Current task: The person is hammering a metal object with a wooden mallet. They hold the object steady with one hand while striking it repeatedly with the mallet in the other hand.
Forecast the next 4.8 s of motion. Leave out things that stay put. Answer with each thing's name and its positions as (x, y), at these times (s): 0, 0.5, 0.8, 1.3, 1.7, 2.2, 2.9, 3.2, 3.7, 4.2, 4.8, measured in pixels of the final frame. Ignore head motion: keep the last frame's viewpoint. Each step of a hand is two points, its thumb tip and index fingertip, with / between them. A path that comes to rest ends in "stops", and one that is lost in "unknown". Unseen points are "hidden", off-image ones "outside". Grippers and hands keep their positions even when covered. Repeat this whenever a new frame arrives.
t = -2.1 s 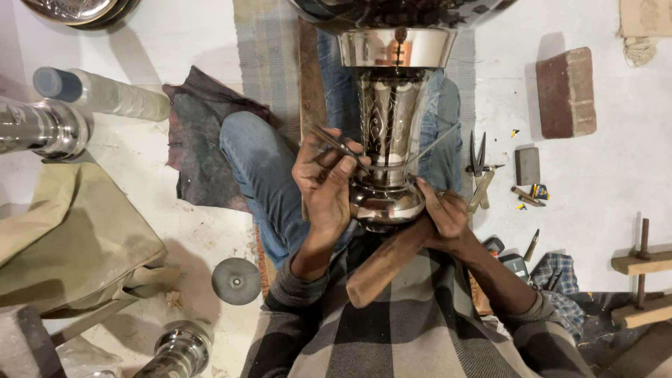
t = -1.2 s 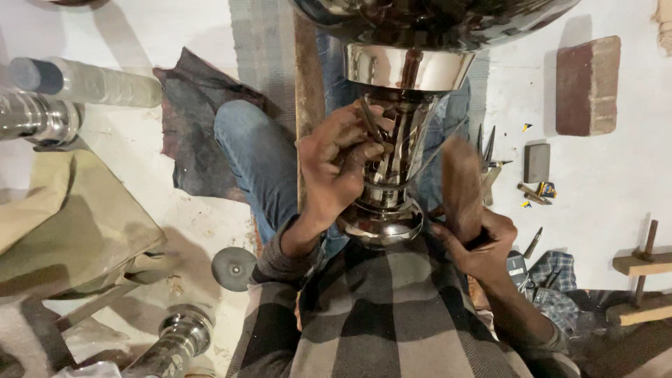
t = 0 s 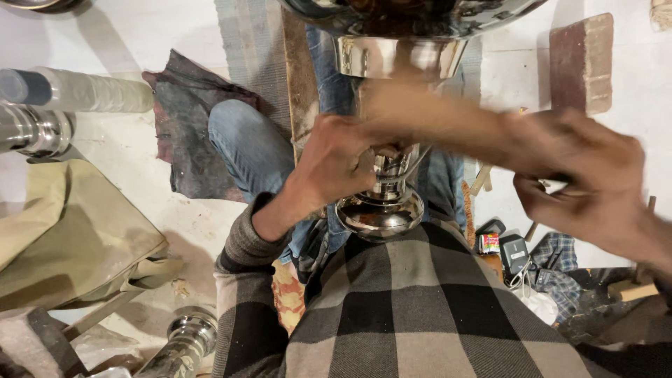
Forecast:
wooden mallet stick: (462, 126) (436, 102) (425, 97) (393, 53) (386, 80) (515, 76) (517, 238) (520, 167) (411, 118) (408, 124) (565, 117)
small metal chisel: hidden (373, 146) (371, 140) (369, 132) (381, 131) (399, 145) (424, 182) (409, 155) hidden hidden (315, 117)
large engraved metal vase: (397, 79) (394, 77) (395, 83) (395, 103) (400, 97) (393, 94) (394, 96) (394, 98) (394, 89) stops
left hand: (368, 150)/(403, 133) (360, 148)/(383, 133) (348, 155)/(367, 136) (359, 134)/(366, 114) (365, 143)/(381, 126) (370, 173)/(394, 124) (379, 172)/(433, 172) (373, 161)/(421, 143) (369, 152)/(373, 150) (371, 151)/(377, 150) (331, 130)/(310, 103)
right hand: (530, 172)/(526, 129) (525, 163)/(491, 94) (533, 121)/(475, 76) (506, 114)/(449, 30) (504, 111)/(442, 38) (537, 147)/(559, 55) (491, 220)/(513, 197) (499, 215)/(508, 187) (535, 158)/(482, 101) (521, 151)/(443, 94) (487, 163)/(521, 133)

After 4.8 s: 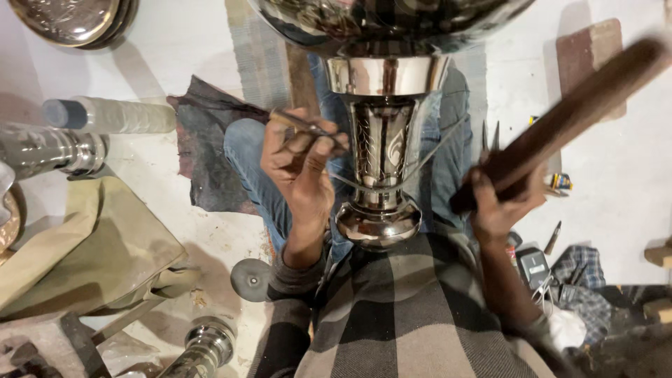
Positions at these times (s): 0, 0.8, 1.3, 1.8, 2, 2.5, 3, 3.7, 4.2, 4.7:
wooden mallet stick: (562, 124) (455, 122) (527, 75) (491, 102) (483, 125) (517, 188) (458, 156) (537, 84) (459, 85) (473, 91)
small metal chisel: (310, 128) (396, 114) (409, 101) (436, 100) (446, 104) (467, 135) (429, 107) (424, 102) hidden hidden
large engraved metal vase: (386, 103) (387, 90) (390, 89) (392, 91) (396, 92) (403, 84) (392, 93) (393, 93) (390, 106) (395, 107)
left hand: (326, 139)/(305, 115) (378, 113)/(393, 89) (380, 118)/(404, 82) (397, 126)/(448, 74) (393, 129)/(458, 91) (427, 126)/(479, 121) (377, 133)/(437, 85) (382, 140)/(421, 92) (371, 128)/(385, 105) (371, 140)/(386, 87)
right hand: (485, 171)/(519, 141) (478, 176)/(496, 127) (576, 143)/(587, 83) (535, 152)/(550, 105) (507, 180)/(522, 132) (455, 209)/(483, 196) (459, 201)/(481, 162) (543, 152)/(562, 91) (562, 123)/(510, 60) (574, 124)/(539, 54)

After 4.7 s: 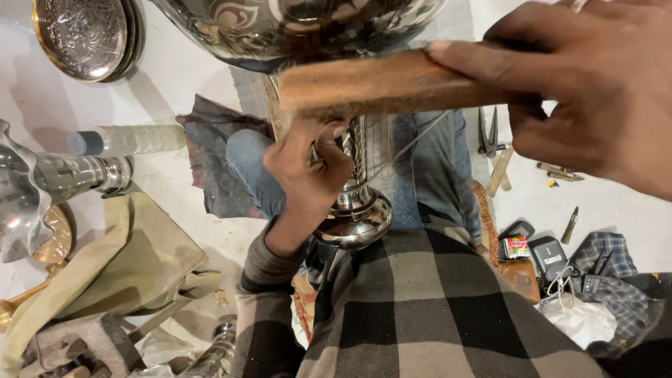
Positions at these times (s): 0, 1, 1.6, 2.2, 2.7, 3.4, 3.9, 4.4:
wooden mallet stick: (404, 82) (487, 154) (441, 144) (504, 72) (385, 61) (354, 83) (428, 57) (536, 97)
small metal chisel: hidden (399, 123) (365, 107) (363, 108) (326, 108) (339, 107) (347, 106) (374, 117)
large engraved metal vase: (336, 105) (332, 93) (328, 95) (327, 95) (335, 103) (335, 105) (326, 94) (329, 94)
left hand: (322, 139)/(316, 88) (351, 133)/(401, 113) (320, 143)/(355, 85) (322, 139)/(355, 86) (314, 134)/(310, 94) (312, 122)/(312, 106) (324, 138)/(333, 89) (331, 140)/(369, 101)
right hand: (518, 106)/(457, 38) (466, 207)/(487, 178) (440, 192)/(460, 153) (492, 152)/(490, 134) (490, 99)/(438, 43) (458, 91)/(361, 12) (503, 121)/(479, 48) (495, 176)/(507, 150)

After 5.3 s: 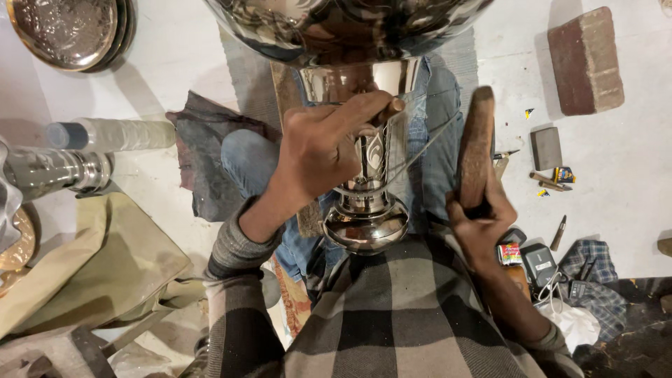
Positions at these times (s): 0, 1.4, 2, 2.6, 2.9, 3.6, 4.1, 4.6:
wooden mallet stick: (476, 152) (394, 32) (347, 65) (394, 89) (516, 56) (470, 186) (509, 212) (485, 115)
small metal chisel: (386, 113) (352, 125) (339, 124) (360, 131) (384, 121) (403, 153) (344, 120) (372, 121)
large engraved metal vase: (359, 94) (361, 98) (360, 108) (361, 104) (362, 96) stops
left hand: (342, 129)/(383, 93) (331, 128)/(339, 107) (336, 131)/(336, 118) (342, 134)/(357, 113) (349, 146)/(374, 115) (354, 153)/(424, 139) (352, 130)/(346, 106) (339, 138)/(364, 105)
right hand: (454, 197)/(476, 165) (514, 96)/(461, 2) (481, 108)/(383, 34) (509, 105)/(444, 42) (518, 122)/(522, 71) (483, 220)/(492, 204) (430, 202)/(458, 189) (501, 178)/(520, 112)

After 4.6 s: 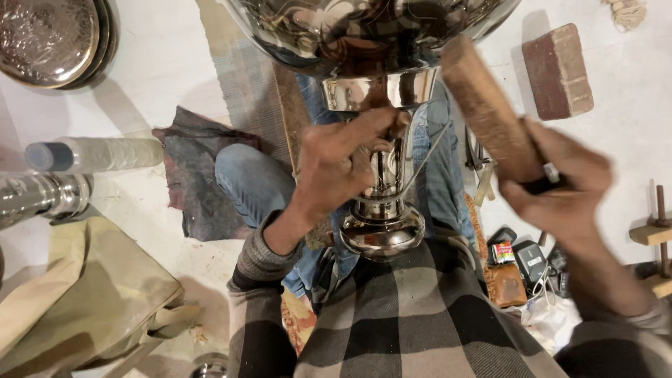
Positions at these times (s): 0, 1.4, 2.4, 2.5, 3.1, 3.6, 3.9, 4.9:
wooden mallet stick: (496, 118) (360, 93) (413, 99) (443, 60) (513, 119) (528, 211) (470, 188) (368, 74)
small metal chisel: (395, 126) (354, 140) (386, 141) (392, 138) (418, 141) (432, 172) (394, 135) (360, 141)
large engraved metal vase: (380, 103) (384, 124) (381, 111) (380, 105) (380, 104) (380, 103) (382, 103) (378, 115)
left hand: (360, 144)/(389, 111) (350, 148)/(354, 131) (371, 148)/(383, 134) (371, 149)/(389, 126) (377, 159)/(416, 128) (383, 161)/(449, 161) (388, 129)/(410, 117) (358, 146)/(362, 142)
right hand: (512, 175)/(529, 114) (507, 115)/(401, 60) (527, 130)/(464, 67) (527, 134)/(493, 59) (523, 179)/(536, 120) (490, 231)/(516, 218) (455, 232)/(474, 197) (507, 117)/(417, 83)

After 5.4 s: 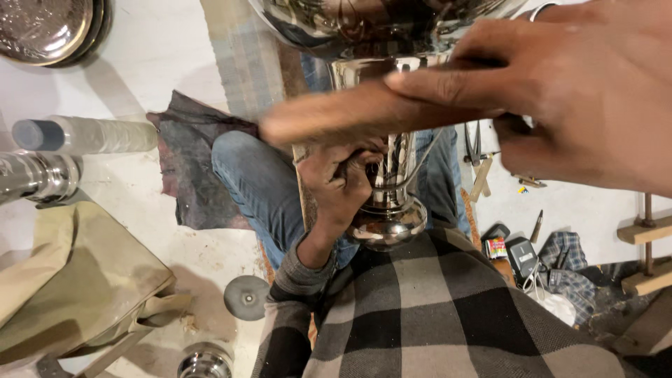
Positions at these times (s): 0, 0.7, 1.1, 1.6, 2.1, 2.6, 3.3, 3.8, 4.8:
wooden mallet stick: (378, 107) (392, 120) (439, 108) (536, 149) (467, 208) (484, 152) (378, 71) (365, 89) (382, 135)
small metal chisel: hidden hidden hidden (433, 144) (441, 175) (359, 139) (368, 140) (365, 145) hidden
large engraved metal vase: (386, 86) (392, 88) (394, 92) (390, 98) (390, 97) (389, 102) (386, 115) (385, 122) (381, 96)
left hand: (363, 144)/(368, 135) (374, 143)/(378, 147) (377, 151)/(399, 127) (389, 148)/(440, 129) (404, 155)/(459, 166) (373, 147)/(375, 137) (366, 143)/(372, 134) (366, 149)/(368, 139) (356, 164)/(363, 152)
right hand: (509, 117)/(407, 76) (508, 124)/(419, 76) (534, 140)/(481, 85) (524, 199)/(527, 163) (460, 233)/(483, 205) (455, 201)/(479, 165) (517, 129)/(435, 87) (493, 125)/(401, 82) (490, 132)/(424, 106)

